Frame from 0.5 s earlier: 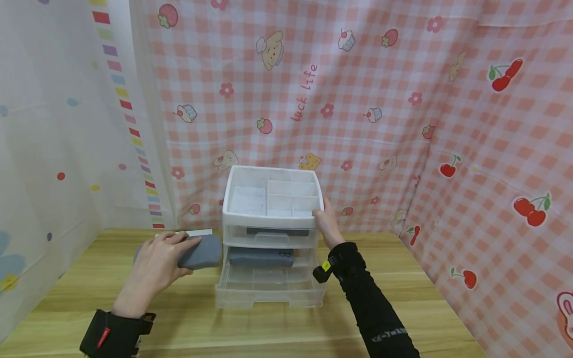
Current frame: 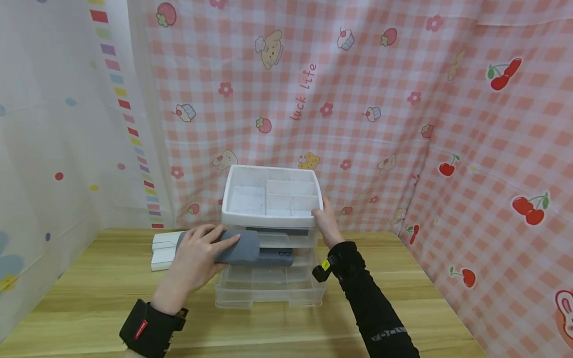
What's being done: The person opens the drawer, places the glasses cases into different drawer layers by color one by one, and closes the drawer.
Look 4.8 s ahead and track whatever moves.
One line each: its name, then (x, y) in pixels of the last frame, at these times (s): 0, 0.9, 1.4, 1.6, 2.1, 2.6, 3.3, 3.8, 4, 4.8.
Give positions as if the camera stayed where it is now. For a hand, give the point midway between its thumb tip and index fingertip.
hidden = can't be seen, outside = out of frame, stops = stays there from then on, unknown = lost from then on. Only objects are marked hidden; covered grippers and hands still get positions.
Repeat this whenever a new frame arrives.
gray glasses case: (218, 247) (258, 262) (264, 272) (263, 273) stops
left hand: (235, 249) (272, 265) (277, 272) (276, 273) (273, 274) (272, 272) (282, 288) (289, 301) (286, 296) (285, 291)

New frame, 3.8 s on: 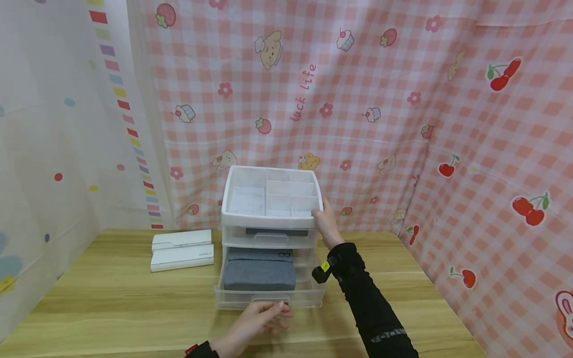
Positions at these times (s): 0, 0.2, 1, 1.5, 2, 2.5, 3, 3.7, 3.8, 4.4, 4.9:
gray glasses case: (260, 274) (260, 274) (260, 274) (260, 265) (260, 256) (259, 254) (260, 254) (260, 254) (260, 254) hidden hidden
clear plastic drawer: (269, 284) (269, 284) (269, 284) (270, 275) (269, 266) (268, 259) (269, 257) (268, 252) stops
left hand: (288, 302) (285, 296) (285, 292) (284, 278) (280, 264) (279, 255) (279, 253) (268, 263) (267, 263) (267, 260) (266, 256)

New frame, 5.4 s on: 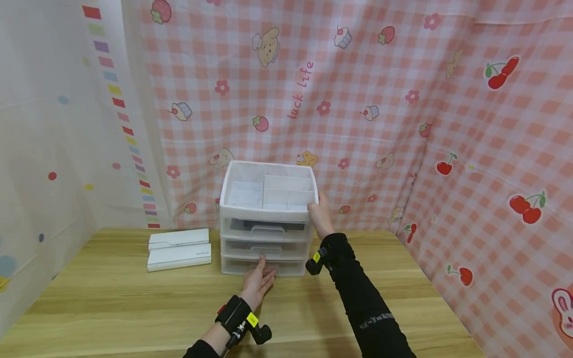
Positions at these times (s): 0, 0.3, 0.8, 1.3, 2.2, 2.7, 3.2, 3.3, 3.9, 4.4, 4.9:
white glasses case: (179, 257) (179, 257) (179, 257) (179, 257) (179, 257) (179, 257) (179, 257) (180, 257) (180, 260) (180, 267) (177, 272)
clear plastic drawer: (264, 267) (264, 271) (264, 278) (266, 286) stops
left hand: (266, 256) (267, 261) (267, 270) (268, 282) (281, 298) (214, 243) (200, 251) (199, 252) (197, 255) (196, 261) (194, 267)

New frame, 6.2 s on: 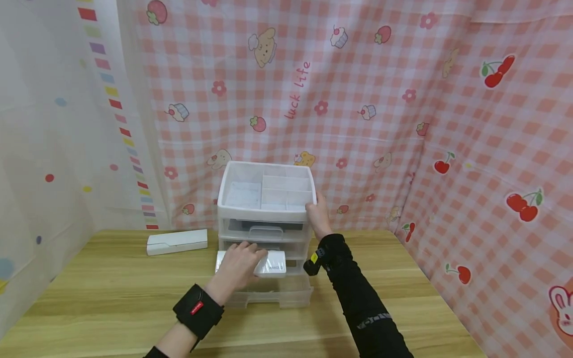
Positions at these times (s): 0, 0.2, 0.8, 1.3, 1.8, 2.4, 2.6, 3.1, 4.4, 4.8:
white glasses case: (251, 263) (259, 268) (258, 278) (256, 276) (255, 272) (255, 270) (257, 266) stops
left hand: (263, 263) (271, 268) (268, 277) (265, 276) (263, 268) (257, 273) (260, 270) (246, 258) (199, 245) (194, 247)

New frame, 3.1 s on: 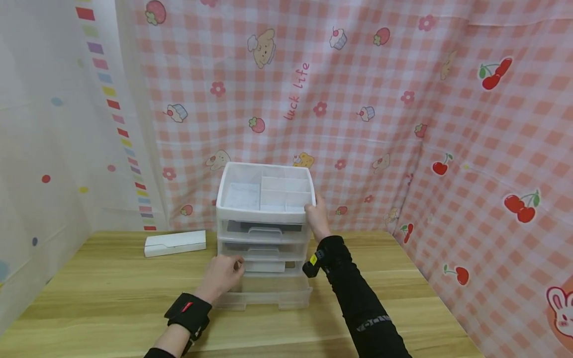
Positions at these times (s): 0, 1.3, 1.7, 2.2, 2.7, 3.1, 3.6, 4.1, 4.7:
white glasses case: (176, 243) (175, 243) (175, 243) (175, 247) (176, 257) (177, 260) (176, 262) (176, 274) (173, 274)
left hand: (245, 260) (197, 247) (192, 248) (192, 251) (194, 259) (194, 259) (188, 254) (190, 270) (187, 270)

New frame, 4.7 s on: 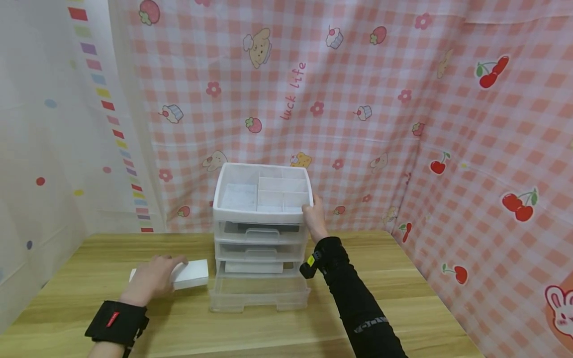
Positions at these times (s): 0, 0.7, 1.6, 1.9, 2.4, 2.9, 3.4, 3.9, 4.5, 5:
white glasses case: (170, 276) (216, 266) (255, 280) (255, 280) (255, 280) (254, 281) (255, 281) (255, 281) (255, 272) (256, 266)
clear plastic drawer: (260, 292) (260, 292) (260, 292) (260, 292) (260, 292) (260, 292) (260, 292) (260, 292) (260, 282) (261, 272)
left hand: (184, 272) (225, 265) (263, 279) (262, 280) (262, 278) (262, 290) (268, 305) (260, 295) (260, 280) (258, 268)

